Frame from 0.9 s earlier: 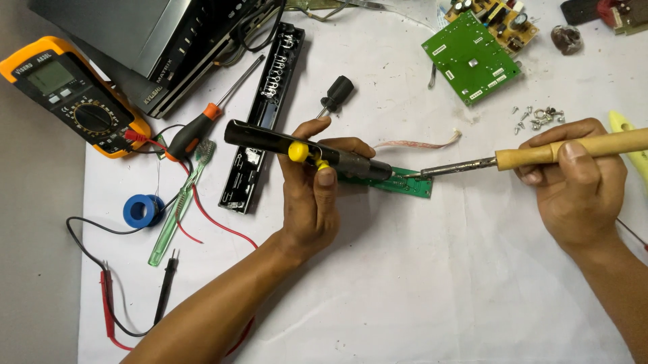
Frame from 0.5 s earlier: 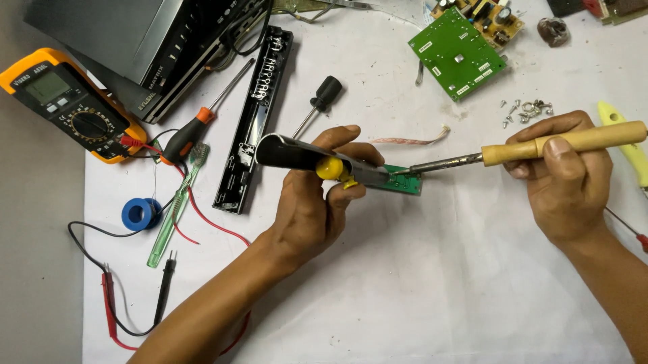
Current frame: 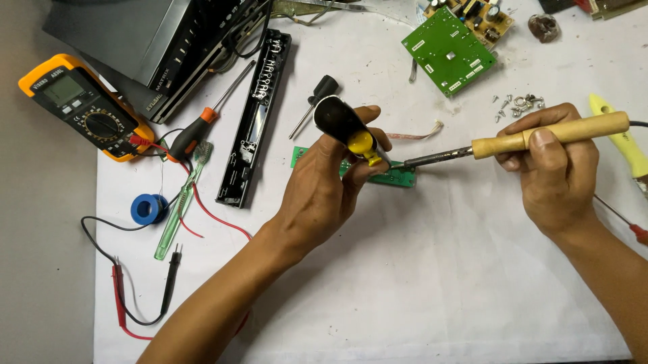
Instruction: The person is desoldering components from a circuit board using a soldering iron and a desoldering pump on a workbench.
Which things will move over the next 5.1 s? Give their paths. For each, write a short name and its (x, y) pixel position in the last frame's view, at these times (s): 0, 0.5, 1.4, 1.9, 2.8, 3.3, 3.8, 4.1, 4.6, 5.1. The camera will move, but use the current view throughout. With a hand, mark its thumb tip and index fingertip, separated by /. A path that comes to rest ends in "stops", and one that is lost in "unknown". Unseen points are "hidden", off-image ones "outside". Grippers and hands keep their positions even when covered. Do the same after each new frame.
black desoldering pump with yellow plunger: (356, 139) (356, 135) (364, 136) (353, 132) (351, 130) (362, 136) (367, 141) (379, 148) (245, 132) (276, 113)
soldering iron with wooden handle: (511, 144) (508, 144) (512, 144) (509, 143) (517, 142) (521, 138) (530, 133) (528, 134) (527, 137) (513, 143)
left hand: (372, 163)/(367, 117) (372, 158)/(370, 114) (384, 163)/(377, 120) (371, 156)/(366, 113) (373, 157)/(364, 114) (382, 164)/(374, 123) (388, 167)/(381, 132) (395, 172)/(382, 148) (296, 152)/(275, 122) (296, 130)/(292, 110)
right hand: (536, 131)/(518, 135) (534, 130)/(514, 135) (539, 128)/(521, 134) (537, 127)/(518, 133) (548, 123)/(527, 132) (556, 121)/(536, 130) (570, 116)/(549, 125) (568, 118)/(547, 127) (567, 121)/(544, 128) (544, 124)/(527, 133)

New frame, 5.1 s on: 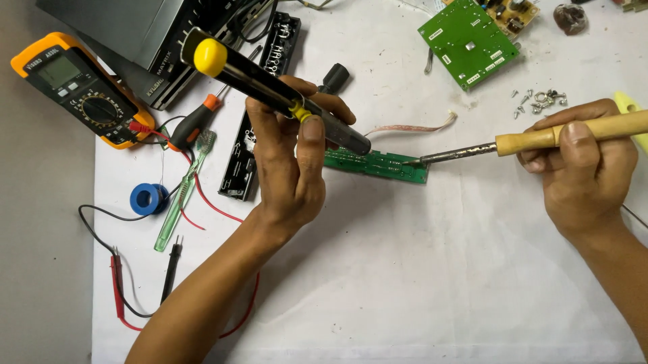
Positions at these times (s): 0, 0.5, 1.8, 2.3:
black desoldering pump with yellow plunger: (289, 101) (320, 115) (303, 89) (232, 108)
left hand: (310, 121)/(306, 99) (345, 134)/(335, 106) (329, 123)/(324, 79) (170, 72)/(245, 154)

